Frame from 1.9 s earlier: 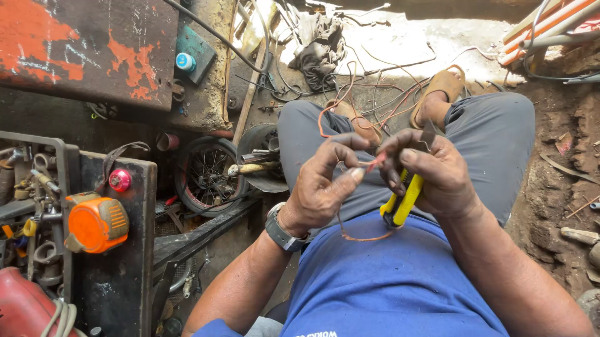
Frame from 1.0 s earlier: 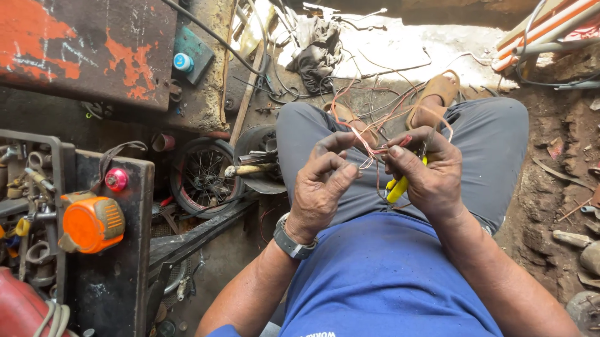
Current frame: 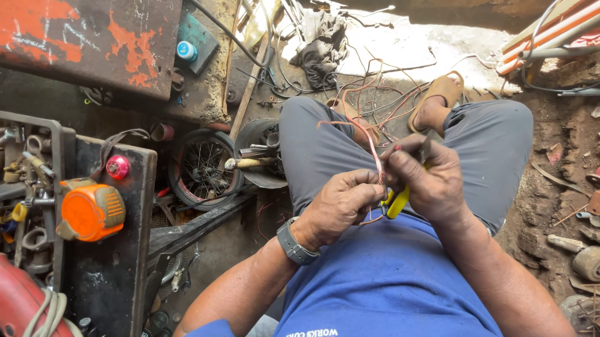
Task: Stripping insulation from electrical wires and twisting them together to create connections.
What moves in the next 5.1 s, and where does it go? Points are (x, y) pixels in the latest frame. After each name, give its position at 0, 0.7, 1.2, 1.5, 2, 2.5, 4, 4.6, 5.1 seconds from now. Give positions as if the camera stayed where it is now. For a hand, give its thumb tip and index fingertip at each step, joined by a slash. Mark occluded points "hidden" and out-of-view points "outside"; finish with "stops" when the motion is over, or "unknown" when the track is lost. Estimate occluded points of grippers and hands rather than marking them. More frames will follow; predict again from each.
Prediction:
yellow utility knife: (405, 190) (458, 146) (453, 143) (459, 140) (465, 144) (406, 170) (414, 154) (422, 129) (421, 148)
red insulated copper wire: (379, 168) (366, 148) (355, 140) (359, 163) (351, 154) (344, 167) (361, 159) (355, 155) (353, 159)
left hand: (381, 190)/(382, 196) (333, 165)/(339, 159) (327, 152)/(334, 156) (326, 167)/(345, 171) (309, 166)/(316, 158) (336, 191)/(341, 174) (363, 176)/(373, 173) (342, 172)/(354, 171) (346, 169)/(348, 162)
right hand: (396, 152)/(388, 157) (472, 95)/(466, 104) (470, 95)/(465, 101) (478, 94)/(475, 101) (481, 96)/(478, 103) (374, 158)/(372, 159) (402, 119)/(388, 105) (370, 146)/(390, 132) (365, 150)/(391, 142)

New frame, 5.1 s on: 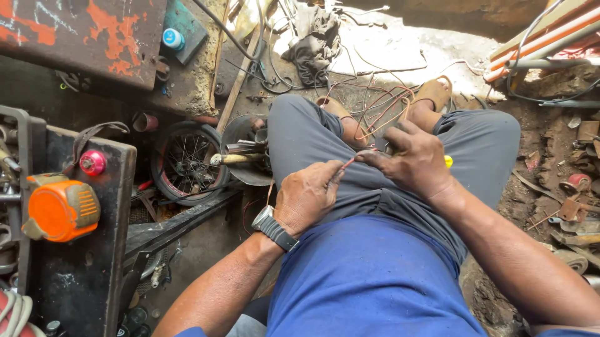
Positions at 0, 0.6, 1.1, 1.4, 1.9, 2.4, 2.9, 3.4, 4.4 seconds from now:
yellow utility knife: (417, 155) (438, 146) (462, 160) (415, 202) (396, 174) (394, 176) (396, 173) (394, 163) (399, 178)
red insulated copper wire: (349, 163) (336, 169) (367, 161) (348, 148) (359, 152) (363, 153) (364, 153) (359, 158) (370, 160)
left hand: (341, 172)/(344, 165) (308, 187)/(312, 181) (357, 183)/(368, 172) (344, 164)/(346, 143) (347, 175)/(354, 148) (351, 176)/(360, 148) (351, 177)/(361, 148) (348, 176)/(356, 145) (356, 187)/(364, 152)
right hand: (361, 154)/(388, 147) (392, 154)/(408, 147) (446, 119)/(448, 104) (405, 195)/(403, 182) (384, 185)/(389, 154) (383, 183)/(386, 158) (386, 180)/(391, 156) (381, 171)/(388, 148) (381, 181)/(378, 165)

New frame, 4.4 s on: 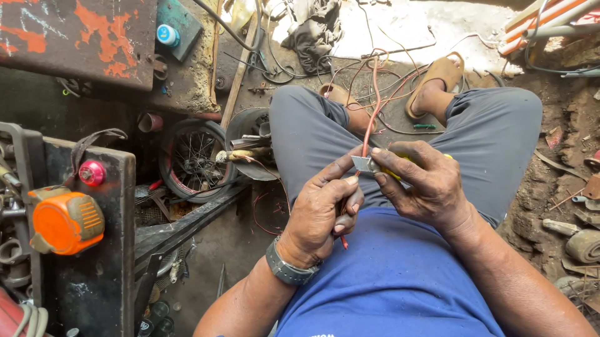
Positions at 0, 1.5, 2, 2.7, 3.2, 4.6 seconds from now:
yellow utility knife: (396, 167) (397, 164) (389, 176) (396, 166) (466, 106) (391, 179)
red insulated copper wire: (365, 150) (353, 165) (361, 159) (358, 168) (371, 178) (362, 159)
left hand: (352, 179)/(359, 142) (347, 190)/(359, 154) (353, 193)/(365, 152) (348, 193)/(355, 152) (353, 221)/(372, 177) (354, 195)/(366, 150)
right hand: (377, 171)/(373, 154) (381, 165)/(382, 143) (373, 181)/(372, 162) (376, 166)/(374, 151) (453, 94)/(453, 86) (372, 181)/(373, 164)

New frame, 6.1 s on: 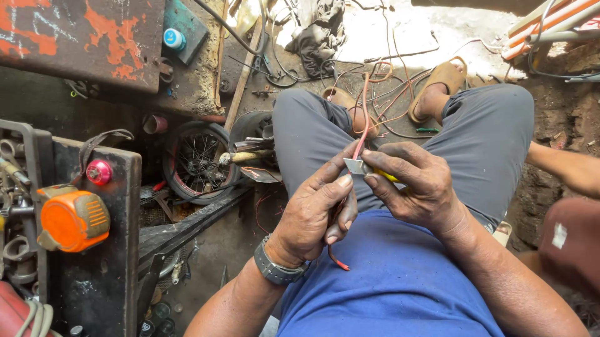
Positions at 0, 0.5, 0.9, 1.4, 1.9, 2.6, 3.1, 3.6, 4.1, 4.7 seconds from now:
yellow utility knife: (389, 173) (388, 171) (383, 162) (385, 152) (401, 155) (381, 169) (380, 162) (426, 140) (381, 170) (382, 170)
red insulated copper wire: (358, 152) (358, 150) (346, 158) (342, 160) (352, 167) (351, 147) (348, 147) (355, 168) (354, 151) (354, 151)
left hand: (345, 178)/(358, 139) (346, 180)/(356, 141) (339, 182)/(346, 143) (334, 179)/(343, 140) (338, 194)/(355, 155) (340, 175)/(359, 137) (343, 173)/(358, 133) (345, 195)/(362, 154) (340, 182)/(357, 144) (340, 186)/(359, 141)
right hand: (369, 173)/(364, 154) (368, 168)/(363, 152) (361, 160)/(358, 145) (362, 147)/(361, 134) (380, 158)/(378, 140) (361, 171)/(361, 150) (360, 161)/(363, 141) (404, 130)/(405, 121) (362, 172)/(364, 151) (364, 172)/(365, 152)

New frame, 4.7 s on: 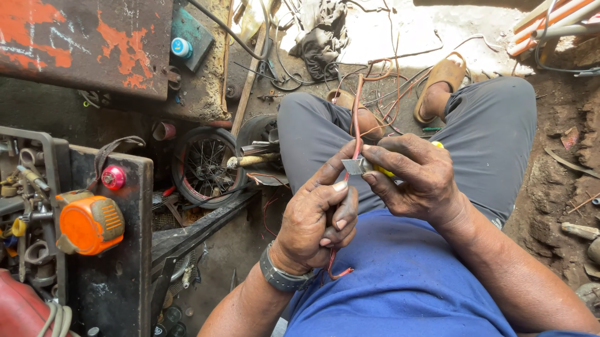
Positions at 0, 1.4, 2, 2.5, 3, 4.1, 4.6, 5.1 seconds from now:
yellow utility knife: (384, 169) (392, 171) (452, 116) (360, 186) (386, 175) (394, 143) (380, 200) (382, 163)
red insulated copper wire: (356, 152) (363, 152) (382, 185) (311, 139) (345, 131) (340, 148) (321, 152) (334, 155)
left hand: (343, 186)/(361, 141) (348, 188)/(366, 146) (360, 219)/(383, 176) (294, 105)/(292, 81) (345, 140)/(343, 112) (314, 162)/(320, 180) (323, 164)/(335, 162) (336, 174)/(348, 169)
right hand: (367, 173)/(366, 153) (371, 174)/(372, 152) (428, 109)/(429, 103) (336, 197)/(334, 178) (368, 175)/(360, 170) (387, 136)/(379, 129) (365, 199)/(360, 197) (372, 171)/(368, 152)

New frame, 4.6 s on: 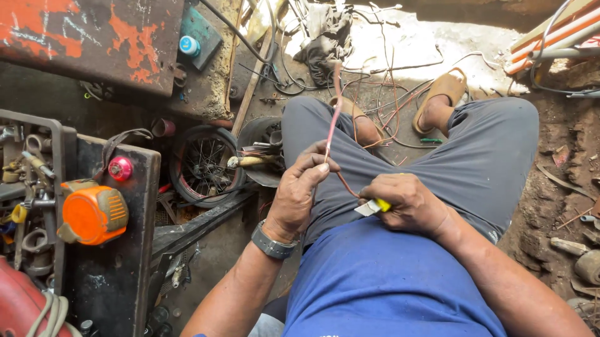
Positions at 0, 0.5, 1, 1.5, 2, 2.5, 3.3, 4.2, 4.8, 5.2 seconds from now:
yellow utility knife: (382, 204) (388, 168) (389, 171) (437, 122) (393, 173) (390, 173) (399, 182) (373, 195) (418, 132) (415, 150)
red insulated copper wire: (327, 154) (342, 158) (360, 156) (364, 174) (360, 156) (358, 157) (379, 152) (345, 144) (355, 173) (366, 190)
left hand: (329, 166)/(341, 164) (343, 176)/(355, 172) (356, 186)/(363, 186) (359, 204)/(366, 206) (355, 193)/(367, 192) (346, 171)/(366, 158) (377, 169)/(377, 149) (345, 127)/(356, 112) (327, 190)/(348, 183) (331, 217)/(365, 191)
right hand: (368, 203)/(363, 201) (378, 175)/(374, 157) (370, 171)/(367, 161) (417, 117)/(418, 112) (371, 175)/(370, 163) (359, 181)/(365, 182) (378, 159)/(384, 167) (347, 193)/(354, 194) (401, 157)/(385, 141) (403, 164)/(416, 156)

